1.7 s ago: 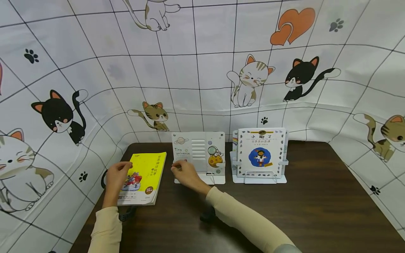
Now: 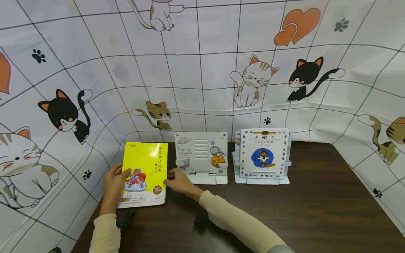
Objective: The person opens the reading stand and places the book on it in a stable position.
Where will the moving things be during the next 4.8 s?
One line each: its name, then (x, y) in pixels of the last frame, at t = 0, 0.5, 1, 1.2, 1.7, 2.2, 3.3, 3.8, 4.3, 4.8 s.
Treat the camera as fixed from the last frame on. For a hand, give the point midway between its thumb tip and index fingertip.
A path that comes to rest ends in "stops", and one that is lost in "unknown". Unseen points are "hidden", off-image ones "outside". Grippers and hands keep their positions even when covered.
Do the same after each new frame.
yellow book: (144, 174) (146, 170) (152, 166) (153, 164) (163, 157) (178, 151) (198, 143) stops
left hand: (126, 163) (127, 159) (133, 157) (135, 156) (144, 151) (158, 145) (179, 136) stops
right hand: (164, 176) (163, 170) (169, 167) (170, 164) (181, 158) (195, 152) (217, 139) (217, 139) (214, 144) (216, 148)

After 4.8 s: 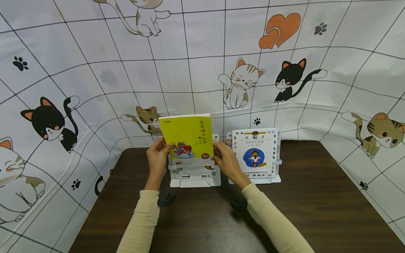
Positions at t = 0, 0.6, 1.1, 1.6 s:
yellow book: (188, 144) (190, 147) (193, 151) (194, 153)
left hand: (169, 139) (170, 142) (172, 148) (171, 149)

